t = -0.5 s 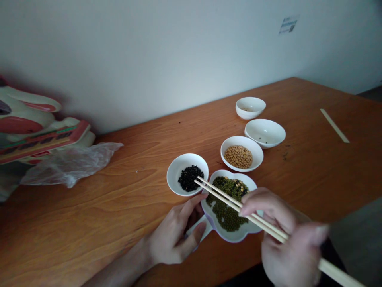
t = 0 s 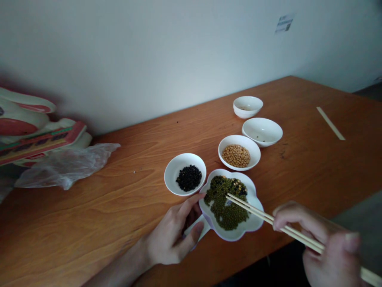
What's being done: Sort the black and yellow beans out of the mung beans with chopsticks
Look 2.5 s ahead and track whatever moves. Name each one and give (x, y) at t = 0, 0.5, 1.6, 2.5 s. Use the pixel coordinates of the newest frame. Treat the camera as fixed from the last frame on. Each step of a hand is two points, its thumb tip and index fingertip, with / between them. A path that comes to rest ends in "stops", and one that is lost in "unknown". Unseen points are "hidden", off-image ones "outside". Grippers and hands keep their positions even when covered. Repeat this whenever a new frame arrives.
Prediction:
right hand: (359, 247)/(279, 233) (324, 233)/(268, 230) (326, 234)/(272, 232) (334, 249)/(274, 237)

